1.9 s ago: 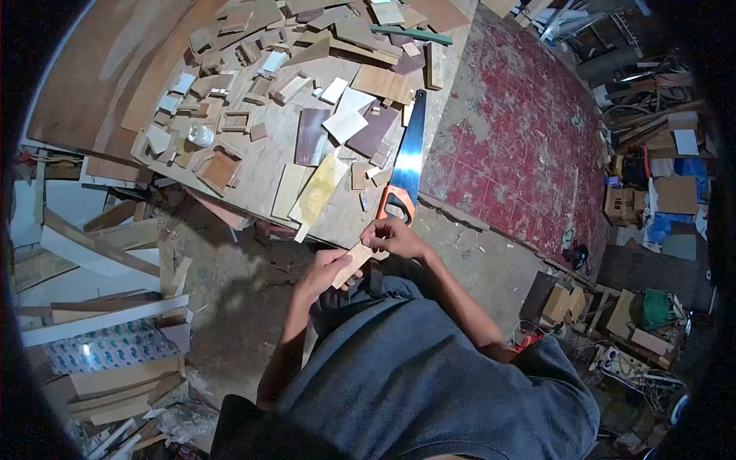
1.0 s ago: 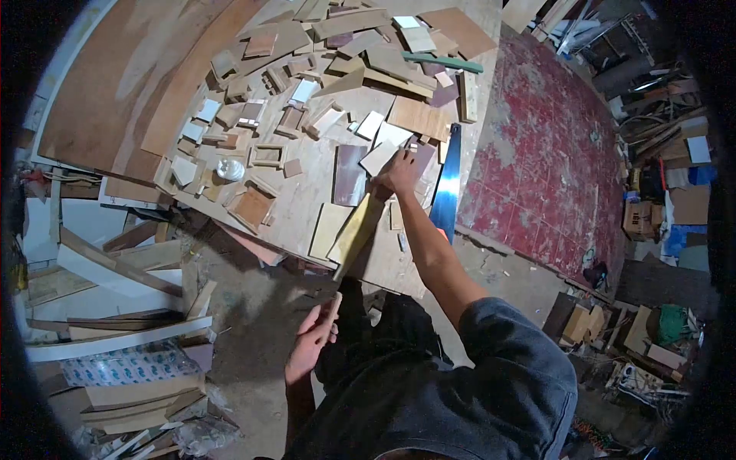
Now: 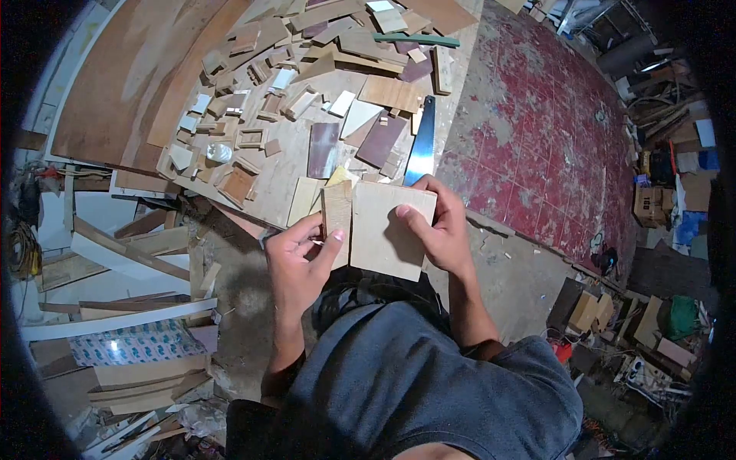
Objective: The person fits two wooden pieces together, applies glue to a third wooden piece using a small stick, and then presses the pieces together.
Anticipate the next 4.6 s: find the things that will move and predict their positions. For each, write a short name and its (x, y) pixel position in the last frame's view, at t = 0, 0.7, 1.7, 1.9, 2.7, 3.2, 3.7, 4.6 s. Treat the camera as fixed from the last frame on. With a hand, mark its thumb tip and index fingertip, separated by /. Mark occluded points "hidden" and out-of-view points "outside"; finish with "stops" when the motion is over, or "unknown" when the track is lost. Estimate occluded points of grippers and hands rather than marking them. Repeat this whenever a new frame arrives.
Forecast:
narrow brown plywood strip: (337, 223) (384, 232) (397, 203) (405, 191) (402, 199) (398, 209) (387, 218) (357, 266)
pale square plywood piece: (390, 229) (479, 262) (472, 214) (469, 203) (454, 218) (450, 232) (449, 245) (500, 377)
left hand: (338, 231)/(336, 213) (390, 248)/(384, 234) (406, 204)/(395, 207) (409, 185)/(400, 186) (406, 210)/(389, 190) (404, 221)/(387, 200) (384, 236)/(377, 209) (371, 273)/(362, 244)
right hand: (399, 209)/(409, 205) (439, 220)/(445, 216) (441, 175)/(438, 173) (445, 164)/(436, 161) (438, 177)/(429, 179) (436, 186)/(425, 190) (434, 192)/(430, 189) (414, 287)/(441, 278)

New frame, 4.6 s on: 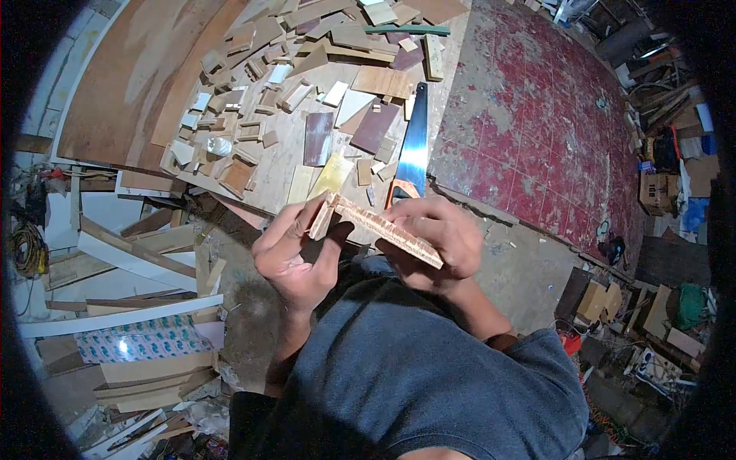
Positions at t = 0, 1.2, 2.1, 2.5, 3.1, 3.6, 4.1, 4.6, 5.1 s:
narrow brown plywood strip: (323, 216) (315, 203) (302, 208) (298, 201) (294, 204) (285, 183) (300, 194) (300, 196) (302, 204)
pale square plywood piece: (388, 231) (343, 207) (324, 212) (311, 207) (315, 209) (319, 218) (323, 225) (326, 226) (331, 231)
left hand: (339, 225)/(327, 193) (317, 208)/(319, 204) (303, 207)/(298, 215) (300, 204)/(295, 205) (294, 196)/(289, 208) (281, 180)/(278, 182) (295, 191)/(289, 193) (296, 194)/(291, 195) (296, 199)/(287, 198)
right hand: (380, 237)/(405, 222) (335, 188)/(341, 187) (323, 191)/(320, 194) (345, 175)/(315, 183) (340, 175)/(325, 185) (314, 198)/(316, 198) (312, 203)/(318, 209) (314, 202)/(319, 210) (319, 210)/(325, 216)

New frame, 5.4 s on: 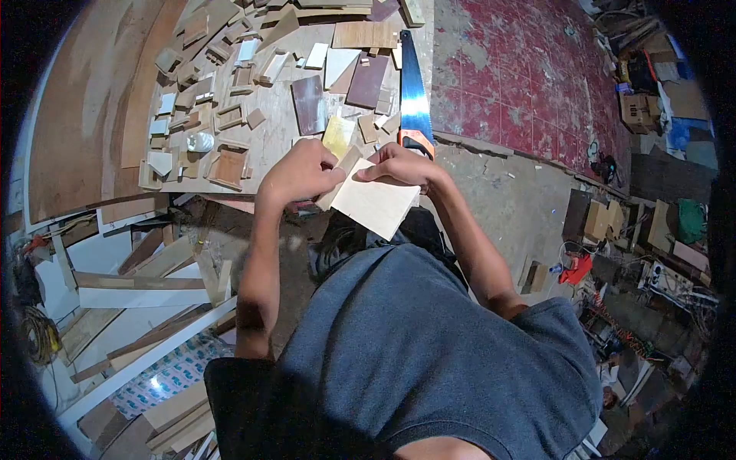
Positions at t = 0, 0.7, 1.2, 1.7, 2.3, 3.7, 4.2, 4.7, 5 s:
narrow brown plywood strip: (340, 177) (320, 158) (321, 166) (277, 192) (259, 225) (257, 263) (253, 259) (253, 260) (237, 247)
pale square plywood piece: (375, 199) (367, 171) (357, 166) (377, 167) (373, 179) stops
small white glue-coated stick: (200, 140) (200, 140) (200, 140) (200, 140) (200, 140) (198, 136) (196, 132) (191, 124) (182, 139)
left hand: (337, 173)/(324, 174) (311, 158)/(301, 168) (318, 165)/(308, 174) (270, 190)/(275, 193) (257, 224)/(261, 227) (253, 266)/(258, 270) (249, 261)/(255, 260) (246, 262)/(253, 261) (228, 255)/(232, 252)
right hand: (359, 177)/(368, 186) (369, 146)/(368, 152) (363, 142)/(364, 139) (374, 153)/(379, 156) (346, 157)/(358, 147) (186, 139)/(191, 131) (186, 131)/(190, 125) (183, 117)/(189, 112) (172, 120)/(177, 128)

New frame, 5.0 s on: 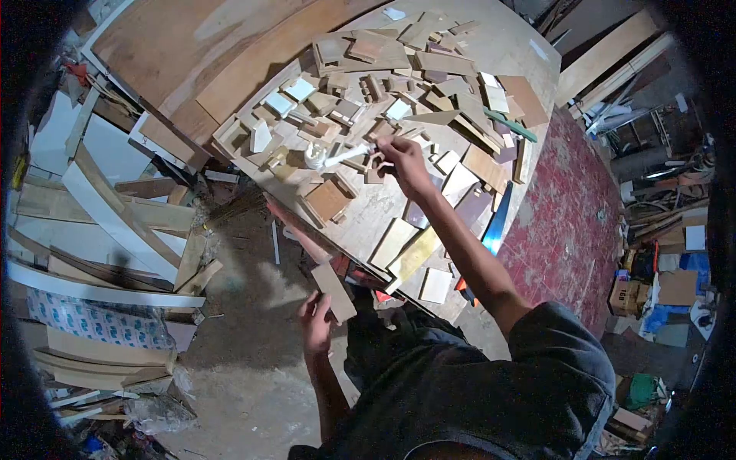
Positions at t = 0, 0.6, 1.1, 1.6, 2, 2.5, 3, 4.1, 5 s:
narrow brown plywood strip: (335, 292) (414, 302) (490, 341) (527, 369) (522, 371) (467, 345) (449, 326) (485, 338) (477, 345)
small white glue-coated stick: (350, 154) (447, 261) (497, 306) (525, 336) (524, 332) (488, 306) (469, 298) (486, 326) (488, 329)
left hand: (325, 295)/(320, 291) (398, 312)/(402, 312) (479, 347)/(483, 341) (524, 376)/(520, 373) (518, 379)/(516, 370) (458, 352)/(459, 347) (438, 332)/(443, 326) (480, 344)/(477, 338) (468, 345)/(472, 344)
right hand: (382, 139)/(375, 148) (502, 253)/(496, 244) (546, 313)/(548, 306) (565, 339)/(569, 334) (565, 334)/(570, 331) (535, 318)/(540, 314) (520, 308)/(522, 304) (532, 328)/(532, 324) (533, 342)/(539, 339)

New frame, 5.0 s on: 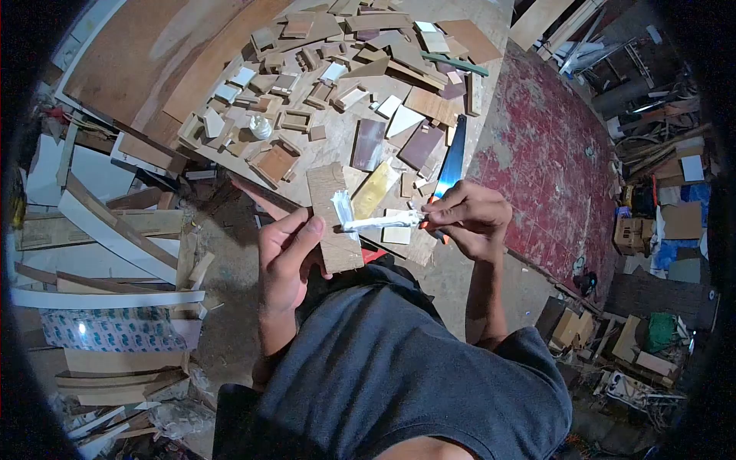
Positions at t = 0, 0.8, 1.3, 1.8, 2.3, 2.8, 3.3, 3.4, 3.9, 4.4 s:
narrow brown plywood strip: (335, 219) (316, 222) (311, 218) (313, 215) (321, 217) (328, 220) (331, 226) (330, 227) (334, 233) (333, 244)
small white glue-coated stick: (384, 221) (381, 254) (381, 248) (379, 243) (378, 217) (378, 189) (374, 179) (376, 178) (377, 186) (383, 183)
left hand: (315, 214)/(332, 220) (297, 221)/(313, 233) (296, 219)/(312, 227) (297, 216)/(315, 220) (302, 218)/(319, 228) (311, 221)/(327, 224) (315, 229)/(326, 241) (314, 229)/(325, 241) (321, 240)/(332, 242) (322, 252)/(328, 255)
right hand: (433, 224)/(434, 216) (428, 247)/(428, 239) (429, 240)/(430, 233) (427, 229)/(427, 225) (422, 208)/(422, 202) (425, 187)/(428, 183) (422, 185)/(423, 175) (424, 186)/(426, 175) (428, 172)/(421, 168) (436, 168)/(430, 166)

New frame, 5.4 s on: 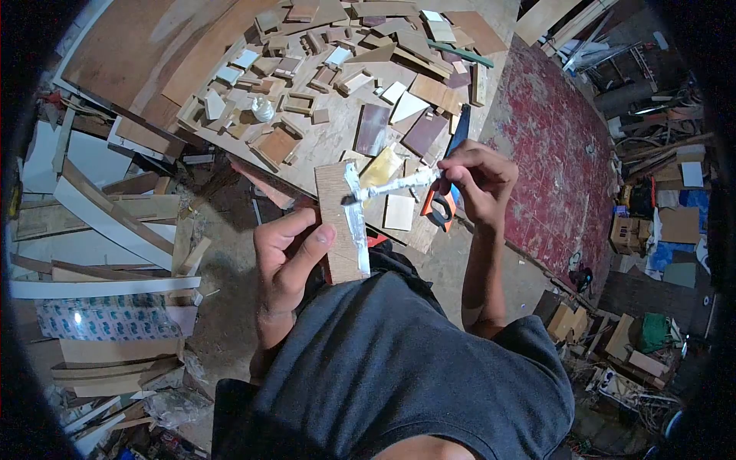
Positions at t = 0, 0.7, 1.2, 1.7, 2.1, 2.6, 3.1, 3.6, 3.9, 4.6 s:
narrow brown plywood strip: (343, 222) (343, 230) (341, 234) (344, 233) (346, 231) (348, 231) (348, 219) (347, 206) (348, 200) (335, 184)
small white glue-coated stick: (398, 185) (393, 184) (393, 180) (393, 183) (396, 187) (397, 163) (400, 204) (402, 167) (399, 174) (397, 170)
left hand: (327, 228)/(337, 233) (328, 233)/(336, 242) (324, 236)/(333, 249) (329, 234)/(338, 242) (328, 236)/(341, 236) (332, 233)/(345, 239) (332, 222)/(345, 228) (327, 206)/(342, 209) (328, 196)/(347, 202) (314, 178)/(332, 187)
right hand: (446, 165)/(441, 163) (442, 172)/(437, 170) (447, 168)/(442, 166) (444, 174)/(440, 169) (444, 173)/(440, 171) (443, 157)/(439, 155) (444, 182)/(441, 178) (449, 165)/(450, 158) (447, 187)/(451, 174) (439, 185)/(445, 176)

